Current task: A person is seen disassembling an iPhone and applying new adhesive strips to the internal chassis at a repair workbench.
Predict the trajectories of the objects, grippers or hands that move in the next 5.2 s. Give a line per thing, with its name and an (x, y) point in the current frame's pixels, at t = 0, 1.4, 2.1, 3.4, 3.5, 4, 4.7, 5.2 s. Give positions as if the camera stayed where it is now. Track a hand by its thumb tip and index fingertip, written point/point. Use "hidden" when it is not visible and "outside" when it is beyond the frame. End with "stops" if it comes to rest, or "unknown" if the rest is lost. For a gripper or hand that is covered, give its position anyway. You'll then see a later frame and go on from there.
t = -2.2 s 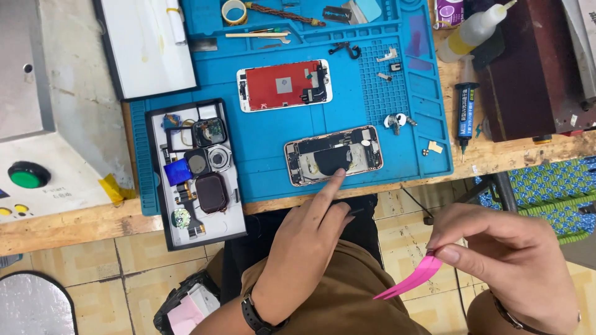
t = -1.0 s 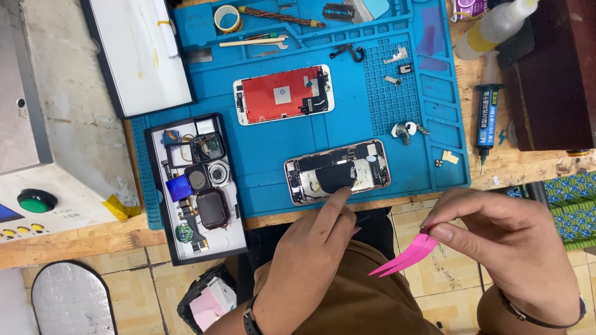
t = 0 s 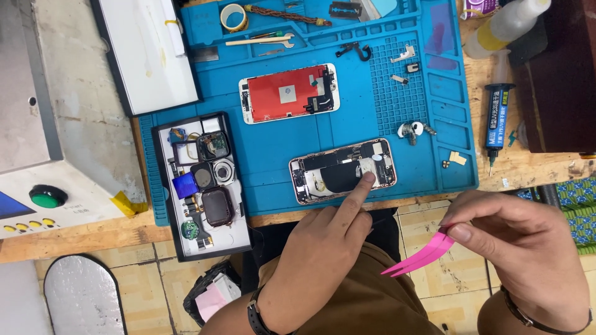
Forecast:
pink adhesive strip sheet: (423, 256) (404, 273) (401, 299) (402, 289) (403, 287) (402, 262) (341, 268) (326, 257)
black phone battery: hidden (260, 238) (253, 155) (263, 159) stops
left hand: (353, 226)/(359, 227) (251, 258)/(246, 232) (250, 151)/(245, 118) (336, 208)/(346, 186) (336, 209)/(344, 187) (339, 281)/(343, 267) (340, 307)/(356, 271) (326, 272)/(332, 243)
right hand: (451, 232)/(447, 224) (439, 296)/(438, 287) (432, 304)/(435, 298) (436, 301)/(425, 287) (441, 298)/(429, 284) (433, 267)/(435, 259) (353, 317)/(349, 320) (344, 300)/(341, 308)

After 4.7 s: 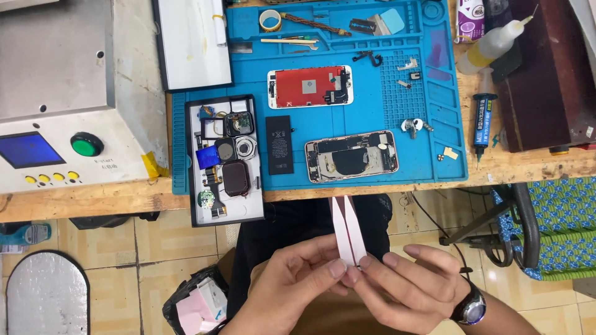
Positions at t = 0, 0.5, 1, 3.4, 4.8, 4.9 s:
pink adhesive strip sheet: (347, 233) (332, 227) (324, 221) (324, 242) (373, 218) (373, 220)
metal scissors with brass handles: hidden hidden hidden (547, 129) (411, 269) (413, 269)
left hand: (345, 265)/(359, 241) (332, 238)/(337, 217) (318, 228)/(334, 203) (345, 264)/(351, 238) (388, 238)/(382, 206) (386, 238)/(384, 205)
right hand: (357, 275)/(353, 278) (345, 268)/(344, 272) (351, 265)/(338, 263) (559, 238)/(520, 225) (407, 304)/(400, 272) (408, 303)/(401, 270)

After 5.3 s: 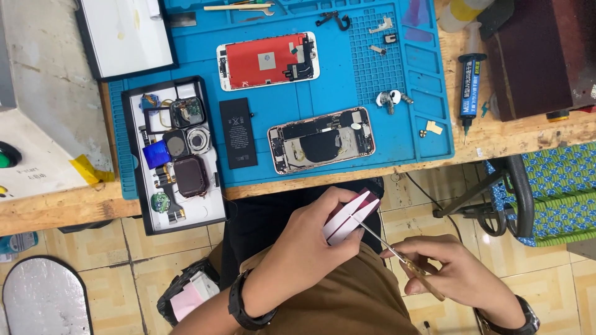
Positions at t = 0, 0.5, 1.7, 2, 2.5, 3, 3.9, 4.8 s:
left hand: (362, 236)/(362, 203) (362, 238)/(360, 204) (357, 241)/(358, 209) (357, 241)/(358, 209) (356, 241)/(358, 212) (358, 242)/(359, 212) (351, 236)/(359, 210) (350, 235)/(357, 208)
right hand: (401, 291)/(383, 255) (395, 286)/(381, 254) (390, 288)/(379, 254) (395, 277)/(377, 255) (398, 273)/(376, 255) (393, 278)/(375, 255) (404, 272)/(378, 255) (408, 269)/(380, 255)

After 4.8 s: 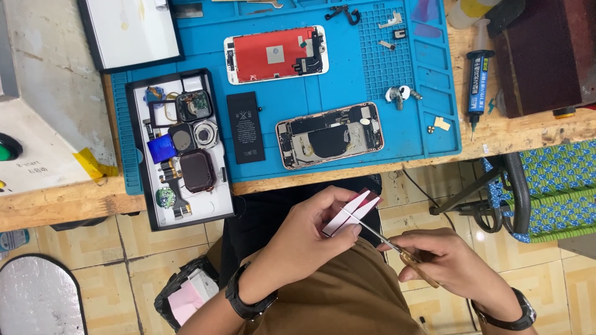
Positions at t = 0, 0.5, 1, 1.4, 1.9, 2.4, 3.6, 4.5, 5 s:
pink adhesive strip sheet: (350, 213) (348, 214) (350, 216) (351, 218) (351, 219) (351, 218) (337, 229) (268, 241) (269, 245)
small pink adhesive piece with two pointed tips: hidden hidden hidden hidden hidden hidden (363, 211) (307, 208) (307, 208)
metal scissors with brass handles: (392, 246) (391, 246) (390, 249) (392, 252) (391, 255) (388, 249) (384, 247) (496, 168) outside
left hand: (359, 229)/(365, 202) (356, 229)/(362, 204) (359, 233)/(365, 205) (358, 236)/(367, 207) (358, 237)/(368, 212) (357, 234)/(366, 209) (355, 238)/(365, 213) (279, 239)/(288, 221) (276, 238)/(286, 218)
right hand: (412, 264)/(385, 250) (410, 264)/(384, 248) (402, 278)/(376, 250) (397, 296)/(377, 252) (397, 294)/(369, 256) (394, 266)/(370, 248) (393, 268)/(369, 249) (461, 213)/(475, 161) (355, 25)/outside

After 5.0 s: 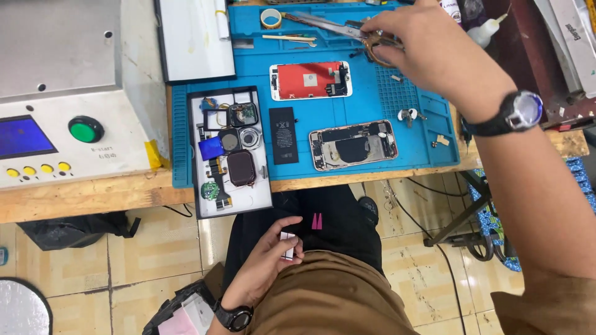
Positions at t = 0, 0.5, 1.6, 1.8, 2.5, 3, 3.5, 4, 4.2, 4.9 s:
pink adhesive strip sheet: (288, 246) (284, 232) (270, 244) (274, 257) (272, 70) (251, 44) (246, 42) (255, 45) stops
small pink adhesive piece with two pointed tips: (318, 221) (318, 221) (314, 216) (314, 214) (323, 221) (331, 228) (325, 230) (328, 227) (342, 228) (357, 226)
metal scissors with brass handles: (354, 34) (377, 39) hidden hidden (364, 22) stops
left hand: (295, 237)/(303, 222) (286, 224)/(293, 216) (275, 239)/(270, 230) (283, 254)/(277, 240) (280, 85)/(254, 68) (252, 52)/(239, 50) (236, 51)/(239, 52) (235, 48)/(235, 49) (269, 70)/(266, 56) (342, 232)/(349, 224)
right hand: (377, 54)/(369, 34) (402, 29)/(408, 41) (319, 208)/(319, 210) (322, 215)/(320, 211) (335, 229)/(332, 224) (339, 229)/(335, 225) (332, 231)/(329, 227) (336, 230)/(332, 226) (353, 229)/(347, 222) (364, 238)/(366, 245)

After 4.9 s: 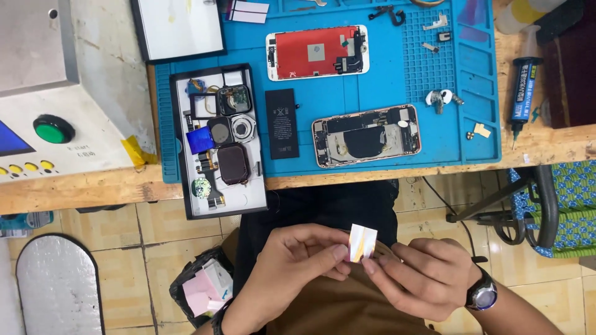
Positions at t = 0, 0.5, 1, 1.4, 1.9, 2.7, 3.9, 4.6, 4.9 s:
small pink adhesive piece with two pointed tips: (362, 243) (350, 237) (340, 237) (340, 220) (376, 203) (373, 200) (370, 209) (365, 210) (362, 212)
metal scissors with brass handles: (426, 3) (426, 3) outside outside (404, 247) (393, 239) (391, 246) stops
left hand: (345, 251)/(354, 237) (338, 248)/(343, 224) (329, 249)/(334, 235) (330, 230)/(334, 225) (365, 216)/(368, 209) (362, 211)/(365, 205) (366, 227)/(364, 219) (365, 225)/(364, 225) (363, 226)/(358, 229)
right hand: (371, 255)/(371, 265) (459, 149)/(443, 135) outside (494, 25)/outside (399, 292)/(395, 242) (377, 271)/(381, 234) (375, 279)/(380, 248) stops

